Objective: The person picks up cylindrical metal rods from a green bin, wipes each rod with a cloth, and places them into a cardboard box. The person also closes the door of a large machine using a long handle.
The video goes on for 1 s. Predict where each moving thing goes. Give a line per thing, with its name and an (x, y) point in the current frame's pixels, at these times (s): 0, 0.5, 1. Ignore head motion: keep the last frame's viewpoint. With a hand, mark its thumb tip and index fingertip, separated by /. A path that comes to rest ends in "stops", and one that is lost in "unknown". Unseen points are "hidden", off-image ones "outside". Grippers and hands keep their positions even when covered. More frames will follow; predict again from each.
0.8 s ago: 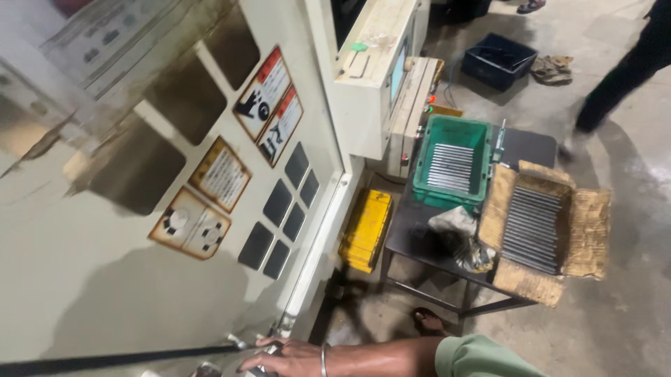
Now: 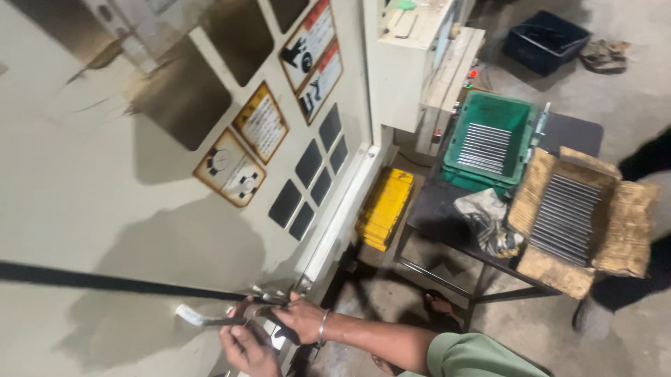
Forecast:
large cream machine door with windows and warning labels: (233, 173) (240, 164) (245, 159)
left hand: (234, 328)/(237, 310) (243, 319)/(238, 302) (245, 315)/(245, 298)

